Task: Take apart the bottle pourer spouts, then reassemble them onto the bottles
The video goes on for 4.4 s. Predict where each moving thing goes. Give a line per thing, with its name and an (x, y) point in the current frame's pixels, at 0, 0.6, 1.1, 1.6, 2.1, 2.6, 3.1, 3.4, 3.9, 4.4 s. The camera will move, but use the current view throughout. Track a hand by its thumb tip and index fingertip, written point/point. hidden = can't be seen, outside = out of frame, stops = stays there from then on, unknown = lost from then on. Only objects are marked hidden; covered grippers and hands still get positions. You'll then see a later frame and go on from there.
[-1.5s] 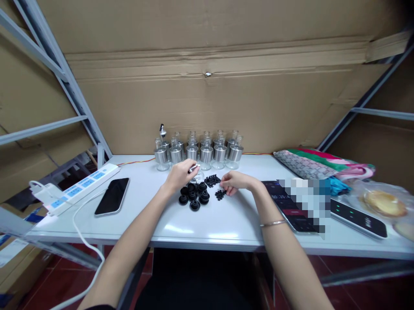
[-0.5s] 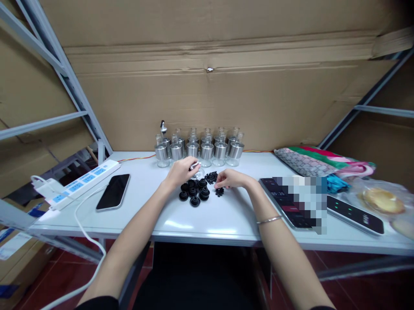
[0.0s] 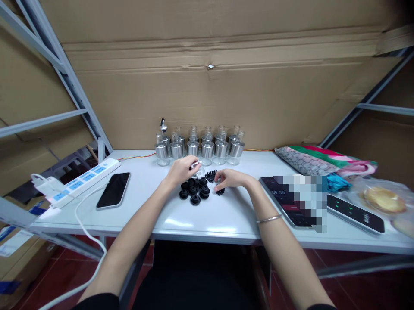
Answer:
silver pourer spout: (195, 164) (195, 164) (195, 164) (198, 160) (203, 164) (203, 164) (202, 164) (204, 165) (198, 164) (201, 165)
left hand: (199, 165)/(198, 164) (199, 165)/(198, 165) (199, 165)/(198, 164) (201, 161)/(201, 159) (204, 162)/(203, 160) (208, 171)/(210, 162) (206, 168)/(208, 160) (208, 170)/(210, 162) (203, 166)/(200, 160) (206, 169)/(204, 162)
right hand: (214, 191)/(216, 183) (220, 193)/(219, 181) (216, 184)/(221, 181) (210, 167)/(213, 170) (206, 167)/(204, 168) (209, 167)/(208, 163) (206, 165)/(205, 162) (211, 153)/(208, 167) (198, 149)/(200, 167) (203, 152)/(204, 169)

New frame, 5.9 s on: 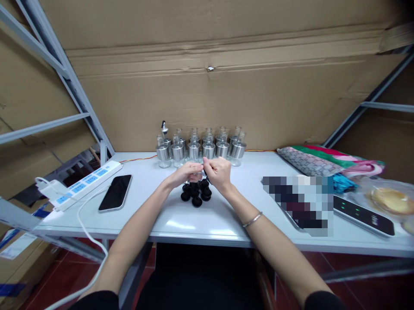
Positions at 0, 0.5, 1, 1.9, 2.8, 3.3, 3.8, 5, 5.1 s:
silver pourer spout: (200, 169) (203, 166) (201, 167) (201, 167) (192, 158) (188, 158) (192, 165) (190, 160) (193, 160)
round black spout stopper: (204, 171) (206, 165) (206, 165) (206, 165) (197, 158) (193, 157) (198, 164) (196, 159) (198, 160)
left hand: (205, 168)/(198, 175) (208, 173)/(208, 161) (209, 172)/(207, 165) (209, 169)/(208, 170) (197, 162)/(196, 156) (195, 162)/(195, 161) (200, 169)/(198, 161) (198, 165)/(196, 156) (199, 166)/(198, 156)
right hand: (202, 158)/(208, 175) (207, 152)/(207, 169) (206, 155)/(207, 170) (210, 156)/(210, 169) (197, 159)/(197, 159) (197, 164)/(192, 166) (200, 161)/(200, 165) (200, 159)/(199, 156) (200, 158)/(201, 159)

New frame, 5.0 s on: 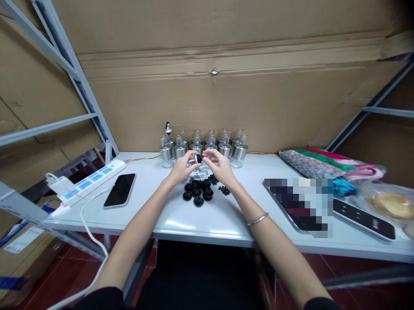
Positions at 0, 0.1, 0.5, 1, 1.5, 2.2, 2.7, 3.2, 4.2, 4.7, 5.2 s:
silver pourer spout: (193, 159) (196, 160) (195, 161) (193, 167) (192, 170) hidden hidden hidden hidden hidden hidden
round black spout stopper: (199, 158) (202, 160) (201, 160) (208, 155) (199, 175) hidden hidden hidden hidden hidden hidden
silver pourer spout: (168, 130) (168, 130) (168, 130) (168, 130) (168, 130) (168, 130) (166, 128) (167, 124) (218, 134) (214, 143) (193, 124)
glass bottle with steel sleeve: (171, 147) (171, 147) (171, 147) (171, 147) (171, 147) (171, 147) (171, 147) (171, 142) (218, 160) (211, 164) (208, 162)
black spout flip lever: (168, 124) (168, 124) (168, 124) (168, 124) (168, 124) (168, 124) (167, 124) (169, 119) (215, 129) (212, 133) (189, 119)
left hand: (201, 165)/(200, 155) (202, 166)/(201, 156) (200, 166)/(201, 157) (199, 172)/(199, 163) (197, 173)/(199, 167) (198, 174)/(200, 166) (168, 126)/(164, 124) (171, 121)/(170, 124) (246, 133)/(231, 137) (240, 159)/(225, 159) (218, 123)/(207, 126)
right hand: (204, 159)/(202, 156) (203, 158)/(204, 159) (202, 162)/(203, 162) (210, 158)/(206, 153) (199, 177)/(198, 174) (197, 183)/(196, 183) (207, 159)/(204, 160) (209, 156)/(206, 152) (204, 163)/(219, 143) (206, 179)/(201, 163) (206, 173)/(204, 170)

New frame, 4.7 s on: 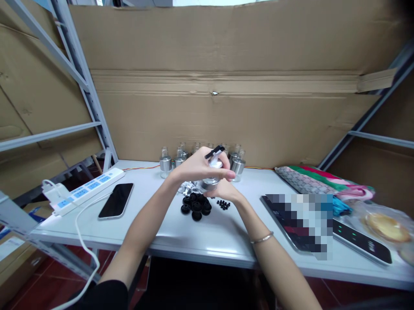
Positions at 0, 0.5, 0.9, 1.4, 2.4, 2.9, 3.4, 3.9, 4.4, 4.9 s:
silver pourer spout: (215, 161) (196, 141) (195, 143) (201, 142) (157, 145) (163, 149) (161, 149) (162, 152) (171, 144) (203, 182)
glass bottle with steel sleeve: (211, 179) (208, 176) (213, 169) (211, 166) (161, 167) (171, 160) stops
black spout flip lever: (214, 152) (193, 137) (194, 138) (200, 137) (157, 143) (162, 145) (161, 146) (161, 149) (173, 139) (204, 179)
left hand: (239, 177)/(224, 175) (219, 141)/(208, 143) (209, 147)/(204, 146) (215, 145)/(211, 141) (166, 153)/(162, 150) (171, 153)/(167, 152) (170, 155)/(167, 148) (171, 158)/(168, 150) (180, 152)/(177, 150) (203, 188)/(201, 186)
right hand: (204, 192)/(200, 177) (205, 187)/(203, 184) (205, 178)/(209, 175) (206, 175)/(207, 167) (210, 170)/(211, 167) (209, 170)/(210, 168) (208, 172)/(209, 170) (207, 174)/(208, 171) (209, 172)/(209, 172) (199, 183)/(209, 184)

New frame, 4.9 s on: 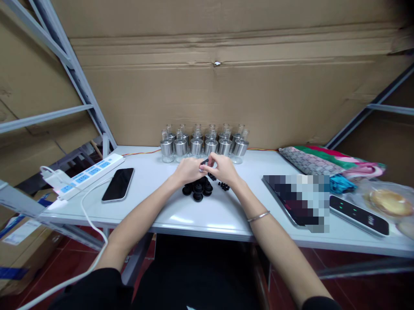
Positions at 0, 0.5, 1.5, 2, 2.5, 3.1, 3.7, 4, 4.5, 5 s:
black spout flip lever: (205, 161) (209, 165) (222, 166) (223, 169) hidden hidden hidden hidden hidden hidden
small black spout plug: hidden hidden hidden hidden hidden (205, 163) (209, 165) (210, 165) (222, 172) (226, 180)
right hand: (200, 166)/(210, 167) (208, 156)/(212, 171) (225, 163)/(225, 164) (225, 166)/(225, 170) (223, 162)/(223, 167) (205, 162)/(207, 166) (204, 161)/(215, 169) (205, 159)/(218, 169) (219, 170)/(222, 176) (226, 181)/(228, 182)

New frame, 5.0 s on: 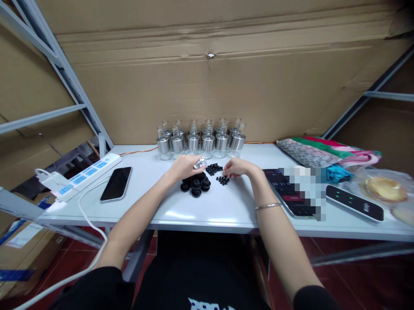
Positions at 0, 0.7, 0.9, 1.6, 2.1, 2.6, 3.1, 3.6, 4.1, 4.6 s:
silver pourer spout: (201, 164) (200, 164) (200, 164) (200, 164) (200, 164) (201, 161) (201, 158) (201, 157) (204, 156) (200, 149)
left hand: (204, 166)/(197, 166) (203, 167)/(196, 166) (203, 167)/(197, 167) (203, 168)/(197, 166) (203, 168)/(197, 167) (211, 168)/(204, 160) (209, 165)/(205, 155) (207, 163)/(204, 155) (204, 158)/(200, 157) (200, 154)/(197, 152)
right hand: (223, 176)/(226, 177) (214, 177)/(223, 177) (215, 178)/(223, 178) (214, 178)/(220, 179) (215, 177)/(222, 177) (205, 153)/(203, 163) (205, 155)/(200, 155) (205, 153)/(206, 155) (205, 146)/(209, 154) (202, 137)/(204, 154)

